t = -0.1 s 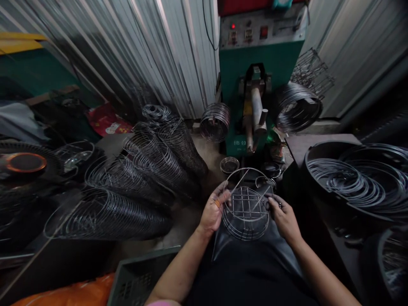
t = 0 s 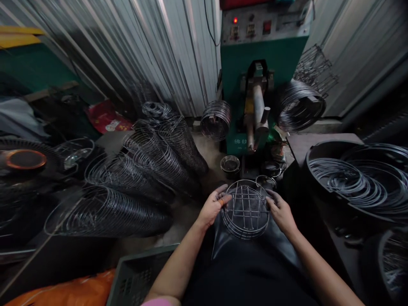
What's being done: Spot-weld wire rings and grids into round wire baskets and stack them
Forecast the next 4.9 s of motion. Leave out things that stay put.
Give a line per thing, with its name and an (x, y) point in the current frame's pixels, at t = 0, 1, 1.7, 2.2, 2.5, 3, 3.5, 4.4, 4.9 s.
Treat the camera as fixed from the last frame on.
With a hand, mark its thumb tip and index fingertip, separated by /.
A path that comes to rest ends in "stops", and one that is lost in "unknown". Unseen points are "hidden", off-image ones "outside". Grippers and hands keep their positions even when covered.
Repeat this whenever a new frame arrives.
round wire basket: (245, 209) (247, 210) (245, 211) (246, 208) (245, 212) (243, 224) (255, 176) (250, 166) (251, 166)
left hand: (231, 195)/(228, 185) (240, 224)/(228, 192) (232, 186)/(226, 179) (247, 190)/(244, 191) (246, 195)/(244, 193) (241, 213)/(243, 189) (247, 187)/(253, 166) (242, 177)/(245, 158) (244, 176)/(245, 157)
right hand: (267, 195)/(263, 190) (262, 203)/(262, 194) (275, 194)/(275, 191) (286, 197)/(286, 195) (281, 199)/(281, 196) (280, 206)/(278, 203) (262, 179)/(262, 178) (253, 173)/(248, 174) (254, 172)/(249, 172)

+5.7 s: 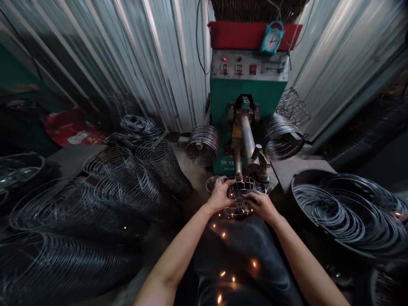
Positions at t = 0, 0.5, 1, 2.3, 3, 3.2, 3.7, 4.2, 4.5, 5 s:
round wire basket: (240, 197) (240, 199) (236, 226) (236, 235) stops
left hand: (235, 200)/(236, 180) (234, 208)/(235, 188) (229, 240)/(230, 212) (234, 252)/(231, 228) (233, 249)/(232, 228) (235, 252)/(232, 228) stops
right hand: (245, 198)/(241, 198) (246, 202)/(245, 200) (244, 231)/(243, 233) (241, 241)/(239, 245) (240, 242)/(238, 244) (243, 243)/(242, 247) (241, 241)/(241, 248) (243, 242)/(243, 248) (248, 246)/(248, 245) (258, 249)/(254, 246)

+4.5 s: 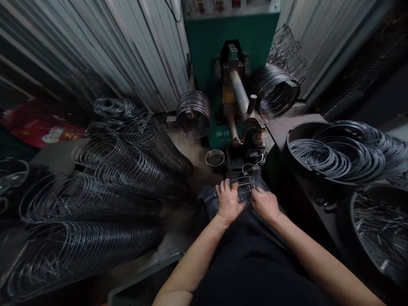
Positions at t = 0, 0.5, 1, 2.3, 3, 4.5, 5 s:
round wire basket: (240, 190) (242, 190) (242, 191) (245, 175) (242, 159) (240, 164) (239, 165)
left hand: (244, 203)/(237, 185) (244, 202)/(237, 183) (245, 202)/(241, 182) (241, 188)/(239, 169) (238, 165)/(236, 148) stops
right hand: (253, 196)/(253, 196) (262, 197)/(258, 195) (254, 194)/(255, 191) (250, 185)/(243, 184) (245, 162)/(239, 162) stops

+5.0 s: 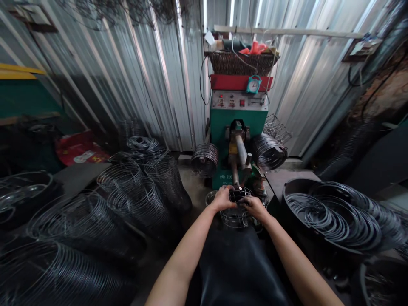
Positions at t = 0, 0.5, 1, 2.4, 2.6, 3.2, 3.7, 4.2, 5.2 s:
round wire basket: (236, 207) (236, 206) (237, 204) (237, 197) (236, 198) (235, 193) (233, 194) (234, 204) (242, 209)
left hand: (236, 206)/(234, 190) (236, 207)/(235, 191) (236, 204)/(235, 188) (236, 199)/(234, 184) (237, 197)/(233, 183) (237, 191)/(233, 179) (227, 202)/(217, 187) (229, 215)/(217, 194) (238, 219)/(237, 201)
right hand: (241, 202)/(238, 203) (242, 205)/(238, 205) (241, 202)/(237, 202) (243, 198)/(237, 197) (242, 196)/(237, 193) (246, 188)/(246, 189) (262, 214)/(261, 212) (265, 247)/(260, 244) (247, 215)/(240, 212)

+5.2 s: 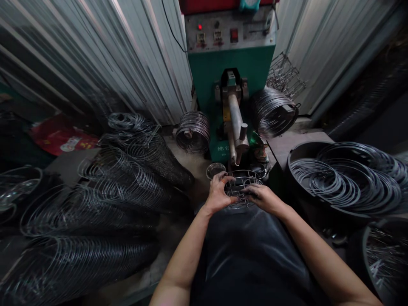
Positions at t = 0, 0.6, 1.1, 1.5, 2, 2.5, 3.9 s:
round wire basket: (241, 189) (239, 181) (236, 177) (236, 174) (233, 170) (231, 182) (238, 184)
left hand: (237, 199)/(234, 180) (234, 188)/(232, 170) (235, 180)/(231, 164) (234, 175)/(229, 160) (232, 174)/(222, 155) (227, 195)/(214, 171) (234, 191)/(232, 172)
right hand: (246, 195)/(239, 192) (241, 183)/(236, 183) (242, 175)/(236, 175) (248, 180)/(249, 175) (258, 206)/(255, 205) (245, 196)/(242, 188) (242, 188)/(237, 188)

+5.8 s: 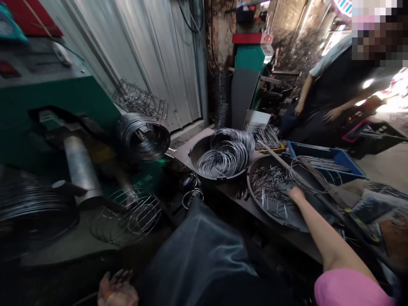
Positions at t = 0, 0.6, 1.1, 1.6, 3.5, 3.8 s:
left hand: (108, 275)/(111, 274) (122, 269)/(122, 262) (133, 266)/(129, 257) unknown

